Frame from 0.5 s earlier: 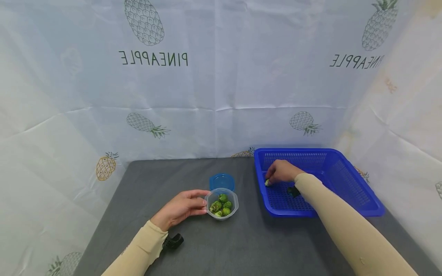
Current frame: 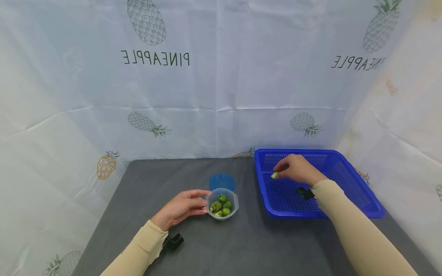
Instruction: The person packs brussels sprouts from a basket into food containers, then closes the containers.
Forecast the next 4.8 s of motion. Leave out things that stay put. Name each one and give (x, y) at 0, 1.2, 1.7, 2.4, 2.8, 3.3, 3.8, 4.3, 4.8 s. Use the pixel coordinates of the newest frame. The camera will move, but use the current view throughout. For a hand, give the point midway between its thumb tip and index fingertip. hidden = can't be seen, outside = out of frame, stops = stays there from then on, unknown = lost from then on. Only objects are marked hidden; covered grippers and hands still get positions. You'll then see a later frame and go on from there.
pale green brussels sprout: (275, 176) (223, 200) (221, 203) (221, 203) (221, 203) (221, 203) (221, 203) (221, 203) hidden
translucent blue container lid: (222, 182) (222, 182) (222, 182) (222, 182) (222, 182) (221, 183) (220, 175) (218, 183) (216, 197)
left hand: (208, 200) (207, 199) (206, 199) (199, 187) (206, 178) (206, 179) (206, 173) (201, 182) (201, 196)
right hand: (275, 176) (223, 202) (221, 202) (224, 171) (230, 175) (231, 177) (232, 171) (233, 181) (228, 200)

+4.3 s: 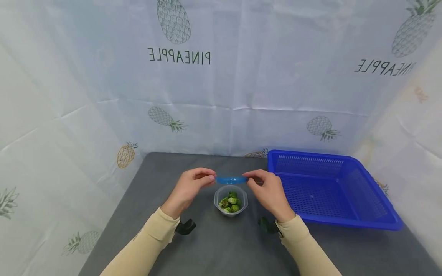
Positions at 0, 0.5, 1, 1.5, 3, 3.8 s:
translucent blue container lid: (231, 180) (228, 193) (230, 197) stops
left hand: (214, 178) (213, 192) (217, 194) (217, 195) (222, 193) (224, 194)
right hand: (246, 179) (240, 197) (242, 197) (242, 193) (237, 196) (238, 197)

